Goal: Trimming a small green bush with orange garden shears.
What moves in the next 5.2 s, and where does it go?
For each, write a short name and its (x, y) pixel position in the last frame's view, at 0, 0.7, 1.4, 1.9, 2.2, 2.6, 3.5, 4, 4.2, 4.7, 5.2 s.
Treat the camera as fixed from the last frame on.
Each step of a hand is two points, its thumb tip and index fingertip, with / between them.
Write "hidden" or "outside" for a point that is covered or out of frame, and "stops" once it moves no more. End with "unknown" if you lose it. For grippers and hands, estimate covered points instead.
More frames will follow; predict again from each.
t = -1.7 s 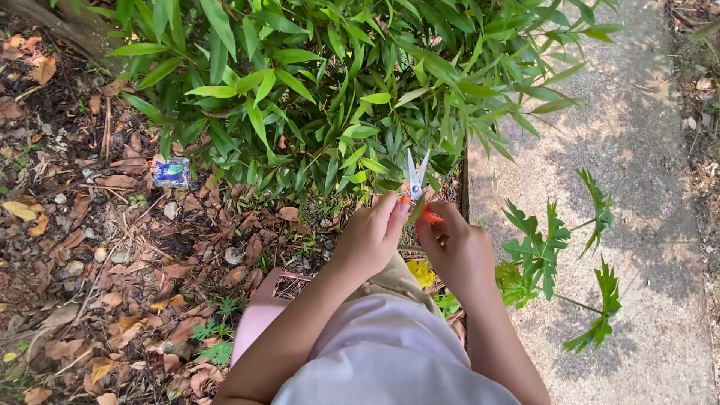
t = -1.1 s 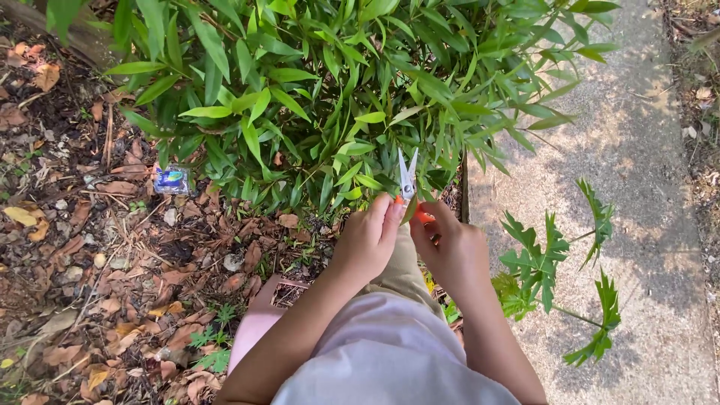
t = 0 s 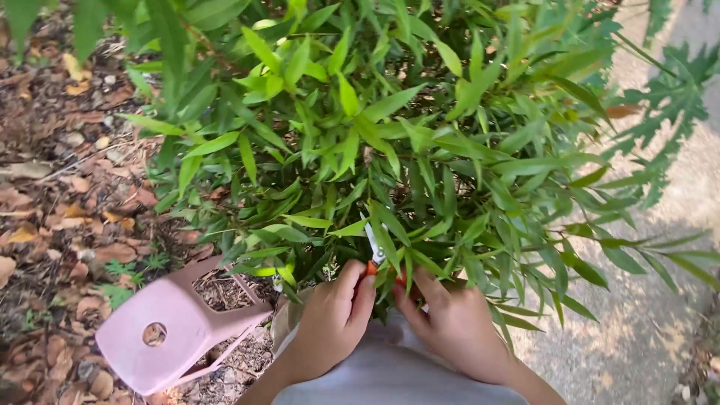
orange-handled garden shears: (379, 255) (401, 246) (403, 243) (421, 245) (445, 246) (462, 217) (456, 210) (471, 214) (476, 217) (475, 214) (501, 218)
left hand: (372, 283)/(368, 280) (390, 270)/(386, 269) (409, 274)/(402, 272) (424, 268)/(419, 273) (446, 270)/(439, 271) (457, 239)/(447, 246) (466, 234)/(455, 243) (482, 236)/(474, 237) (486, 239)/(480, 242) (493, 235)/(483, 236) (516, 242)/(507, 241)
right hand: (401, 291)/(412, 273) (421, 283)/(429, 268) (421, 287)/(429, 277) (442, 279)/(447, 263) (467, 280)/(474, 265) (488, 245)/(490, 228) (479, 252)/(484, 234) (497, 250)/(510, 241) (510, 251)/(511, 236) (508, 246)/(510, 228) (537, 252)/(533, 231)

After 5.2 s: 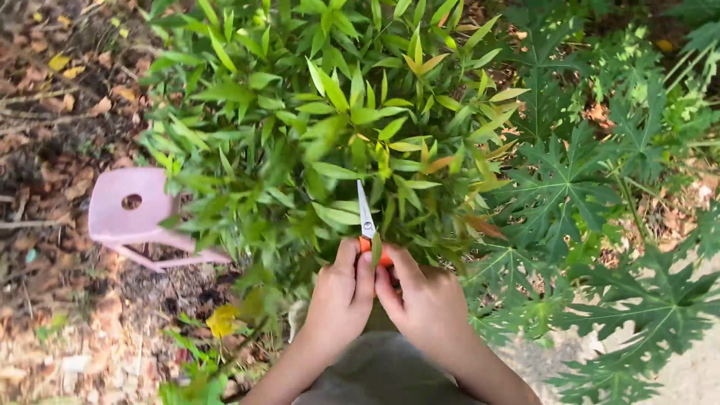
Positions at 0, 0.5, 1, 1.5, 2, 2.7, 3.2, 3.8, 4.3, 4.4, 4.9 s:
orange-handled garden shears: (368, 228) (382, 253) (386, 276) (426, 292) (458, 275) (443, 270) (448, 283) (434, 305) (385, 308) (381, 306) (374, 295)
left hand: (370, 256)/(367, 255) (388, 275)/(382, 278) (392, 302)/(378, 305) (436, 321)/(419, 322) (474, 302)/(459, 306) (458, 288)/(452, 296) (459, 308)/(450, 314) (453, 334)/(434, 334) (398, 333)/(385, 334) (394, 331)/(381, 336) (376, 326)/(366, 324)
right hand: (379, 273)/(384, 252) (397, 290)/(399, 274) (405, 308)/(408, 294) (448, 322)/(450, 308) (480, 299)/(481, 285) (467, 291)/(465, 280) (474, 306)/(473, 294) (461, 323)/(459, 311) (413, 332)/(409, 313) (410, 333)/(405, 310) (401, 317)/(401, 300)

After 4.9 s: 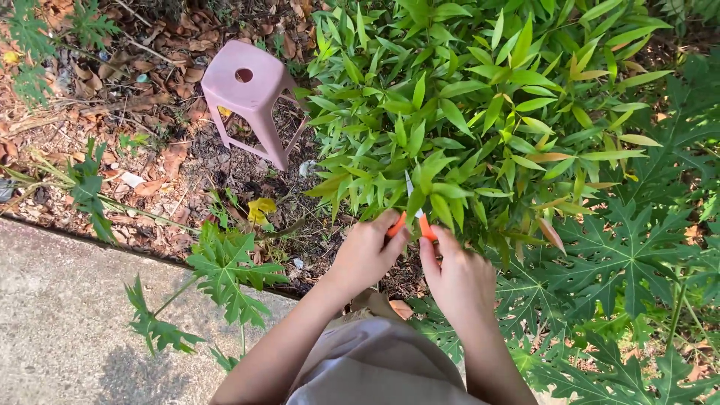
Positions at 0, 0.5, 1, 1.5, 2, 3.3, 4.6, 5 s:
orange-handled garden shears: (417, 211) (411, 198) (410, 203) (400, 224) (390, 206) (418, 204) (409, 225) (413, 201)
left hand: (407, 231)/(397, 229) (403, 211)/(397, 223) (406, 219)/(399, 229) (394, 241)/(387, 248) (383, 221)/(381, 233) (405, 216)/(397, 223) (402, 241)/(390, 242) (404, 209)/(397, 217)
right hand: (426, 240)/(432, 231) (418, 232)/(424, 222) (417, 234)/(421, 223) (409, 259)/(411, 239) (403, 238)/(405, 224) (423, 235)/(430, 224) (414, 255)/(420, 245) (414, 228)/(417, 222)

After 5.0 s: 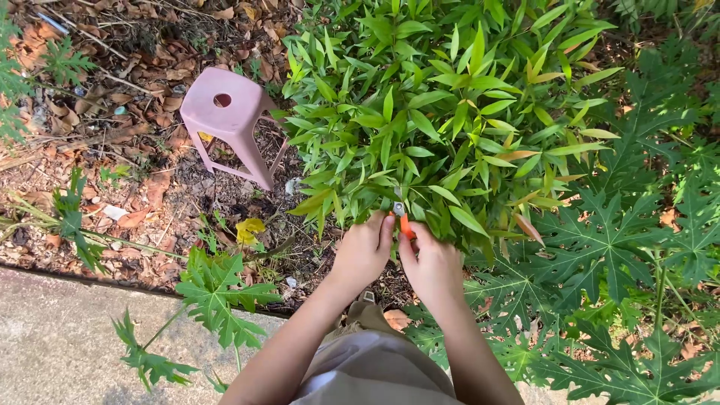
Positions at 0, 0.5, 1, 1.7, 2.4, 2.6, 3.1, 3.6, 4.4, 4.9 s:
orange-handled garden shears: (399, 209) (392, 225) (388, 224) (383, 218) (376, 228) (367, 224) (388, 238) (395, 221) (390, 201) (389, 205)
left hand: (391, 219)/(385, 227) (389, 239)/(381, 242) (386, 241)/(376, 244) (383, 230)/(381, 241) (372, 240)/(365, 249) (364, 234)/(362, 241) (386, 253)/(380, 261) (385, 233)/(380, 240) (384, 212)/(379, 221) (386, 217)/(380, 225)
right hand: (402, 236)/(405, 230) (394, 254)/(399, 245) (396, 250)/(403, 240) (389, 243)/(392, 237) (384, 250)/(390, 243) (372, 245)/(377, 242) (391, 267)/(395, 260) (406, 246)/(411, 241) (396, 227)/(399, 219) (395, 233)/(396, 221)

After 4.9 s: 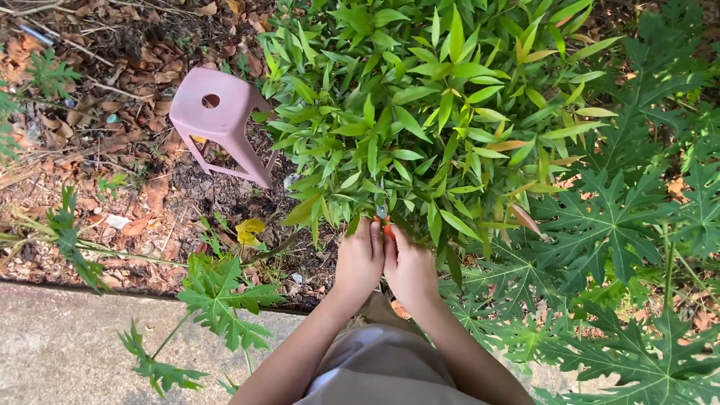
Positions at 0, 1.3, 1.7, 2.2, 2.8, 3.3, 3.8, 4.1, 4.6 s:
orange-handled garden shears: (381, 211) (427, 206) (431, 210) (436, 239) (440, 217) (455, 241) (454, 233) (471, 241) (486, 230)
left hand: (379, 225)/(374, 233) (423, 219)/(416, 229) (430, 221)/(424, 229) (429, 252)/(421, 258) (441, 227)/(434, 236) (446, 250)/(437, 256) (453, 243)/(444, 250) (466, 256)/(457, 258) (476, 239)/(463, 246)
right hand: (390, 240)/(390, 228) (435, 233)/(437, 221) (435, 233)/(435, 225) (447, 264)/(448, 254) (448, 240)/(450, 236) (460, 267)/(463, 256) (456, 259)/(461, 253) (473, 271)/(474, 261) (492, 254)/(495, 245)

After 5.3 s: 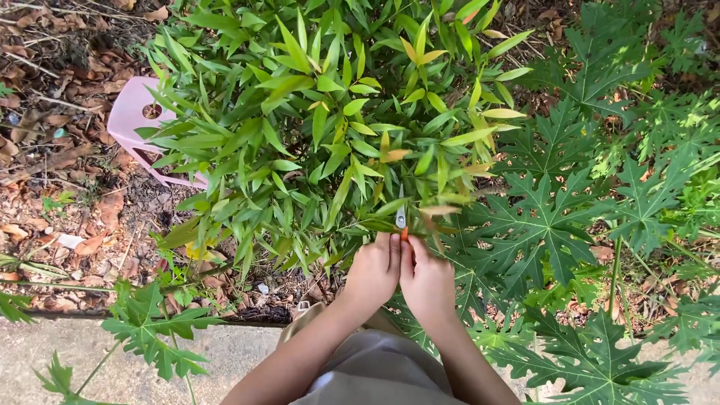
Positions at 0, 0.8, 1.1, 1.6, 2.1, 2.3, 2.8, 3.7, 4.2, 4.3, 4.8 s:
orange-handled garden shears: (401, 222) (379, 243) (381, 227) (381, 225) (370, 221) (364, 214) (361, 196) (344, 211) (347, 195) (354, 192) (393, 209)
left hand: (398, 240)/(392, 243) (367, 257)/(362, 260) (372, 239)/(368, 241) (376, 239)/(372, 246) (361, 237)/(356, 239) (356, 226)/(350, 234) (351, 207)/(348, 215) (331, 228)/(328, 234) (339, 209)/(338, 214) (348, 206)/(346, 213) (384, 222)/(375, 233)
right hand: (405, 246)/(405, 244) (387, 268)/(392, 259) (385, 254)/(391, 244) (386, 252)/(390, 243) (383, 247)/(388, 238) (376, 237)/(383, 229) (366, 218)/(374, 215) (351, 245)/(360, 232) (352, 222)/(360, 213) (358, 219)/(363, 212) (405, 235)/(407, 219)

